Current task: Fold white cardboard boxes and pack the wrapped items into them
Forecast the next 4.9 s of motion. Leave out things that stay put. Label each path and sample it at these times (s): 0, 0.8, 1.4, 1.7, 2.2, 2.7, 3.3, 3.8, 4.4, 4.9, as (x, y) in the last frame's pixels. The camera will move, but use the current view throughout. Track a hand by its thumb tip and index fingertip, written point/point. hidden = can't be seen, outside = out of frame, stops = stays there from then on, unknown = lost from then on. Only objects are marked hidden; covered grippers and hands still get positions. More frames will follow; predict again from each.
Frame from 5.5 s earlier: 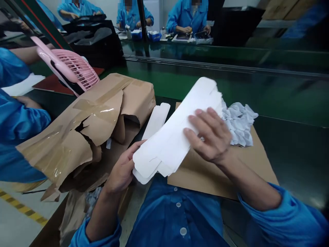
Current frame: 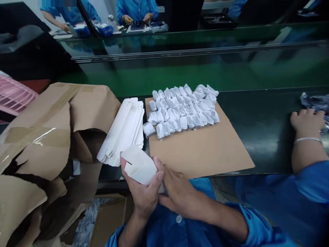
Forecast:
white cardboard box: (143, 169) (158, 182) (158, 185) (158, 180) (156, 182) (162, 174) (160, 175) (161, 177) (164, 180) (159, 172)
left hand: (159, 168)/(122, 153) (168, 174)/(161, 160) (168, 172)/(159, 157) (168, 172)/(148, 152) (163, 171)/(153, 159) (167, 175)/(158, 162) (167, 173)/(149, 152) (166, 175)/(154, 148) (169, 175)/(161, 152) (161, 182)/(144, 156)
right hand: (155, 192)/(158, 155) (173, 156)/(167, 149) (161, 156)/(161, 151) (163, 147)/(163, 149) (155, 160)/(158, 155) (160, 165)/(164, 159) (160, 164)/(162, 164) (160, 163)/(161, 165) (164, 178)/(162, 169) (179, 187)/(168, 173)

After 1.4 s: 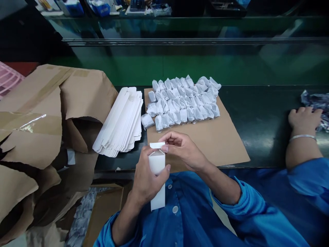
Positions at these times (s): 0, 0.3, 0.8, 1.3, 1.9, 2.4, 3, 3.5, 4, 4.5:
white cardboard box: (157, 176) (158, 171) (155, 173) (161, 165) (160, 166) (160, 168) (163, 172) (159, 163) (148, 189) (148, 173)
left hand: (167, 164)/(159, 149) (167, 163)/(147, 143) (162, 163)/(153, 150) (166, 167)/(157, 153) (166, 164)/(149, 143) (165, 167)/(154, 139) (168, 167)/(160, 143) (160, 173)/(144, 147) (154, 209)/(154, 163) (154, 181)/(145, 159)
right hand: (161, 147)/(161, 142) (163, 139)/(163, 141) (155, 151)/(158, 146) (160, 156)/(164, 150) (160, 155)/(162, 155) (160, 154)/(161, 157) (164, 169)/(162, 160) (178, 178)/(167, 164) (144, 128)/(145, 123) (148, 123)/(143, 115)

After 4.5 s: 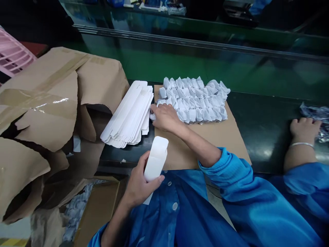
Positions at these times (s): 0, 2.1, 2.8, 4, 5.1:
white cardboard box: (155, 167) hidden hidden hidden (256, 139)
left hand: (161, 175)/(151, 153) (112, 123)/(108, 115) (96, 116)/(108, 112) (100, 131)/(107, 125) (114, 116)/(123, 118)
right hand: (158, 118)/(152, 110) (205, 125)/(213, 104) (122, 109)/(118, 112) (135, 109)/(124, 108) (131, 96)/(133, 96)

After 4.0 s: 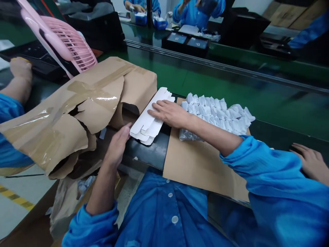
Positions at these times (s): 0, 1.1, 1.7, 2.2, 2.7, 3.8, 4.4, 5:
thick stack of flat white box blanks: (153, 117) (152, 113) (155, 120) (158, 129) (156, 139) (157, 120) stops
white cardboard box: hidden hidden hidden hidden hidden hidden (198, 176) (204, 182)
left hand: (127, 128)/(131, 124) (142, 118)/(145, 121) (133, 119)/(140, 118) (137, 128)/(135, 118) (146, 159)/(147, 135) (143, 129)/(133, 117) (181, 160)/(180, 157) (184, 175)/(189, 166)
right hand: (158, 116)/(149, 113) (158, 104)/(158, 105) (161, 114)/(156, 114) (159, 124)/(159, 122) (174, 159)/(154, 126) (165, 109)/(169, 115) (196, 184)/(201, 162) (204, 194)/(204, 168)

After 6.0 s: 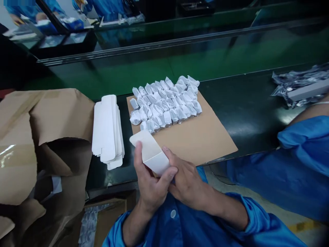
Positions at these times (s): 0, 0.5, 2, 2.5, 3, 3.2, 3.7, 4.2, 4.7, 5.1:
white cardboard box: (154, 155) (168, 188) (159, 162) (160, 175) (161, 177) (162, 178) (159, 174) (159, 178) (144, 171) (145, 172)
left hand: (173, 165)/(135, 142) (177, 180)/(166, 162) (168, 167)/(150, 143) (168, 175)/(157, 155) (170, 176)/(159, 156) (170, 175)/(150, 152) (167, 173)/(147, 146) (164, 173)/(145, 146) (143, 167)/(104, 157) (142, 182)/(134, 167)
right hand: (163, 176)/(165, 145) (170, 178)/(164, 169) (160, 151)/(155, 131) (167, 159)/(163, 148) (164, 166)/(162, 153) (167, 165)/(163, 159) (162, 160)/(159, 155) (158, 173)/(157, 158) (161, 186)/(157, 156) (142, 132)/(139, 130)

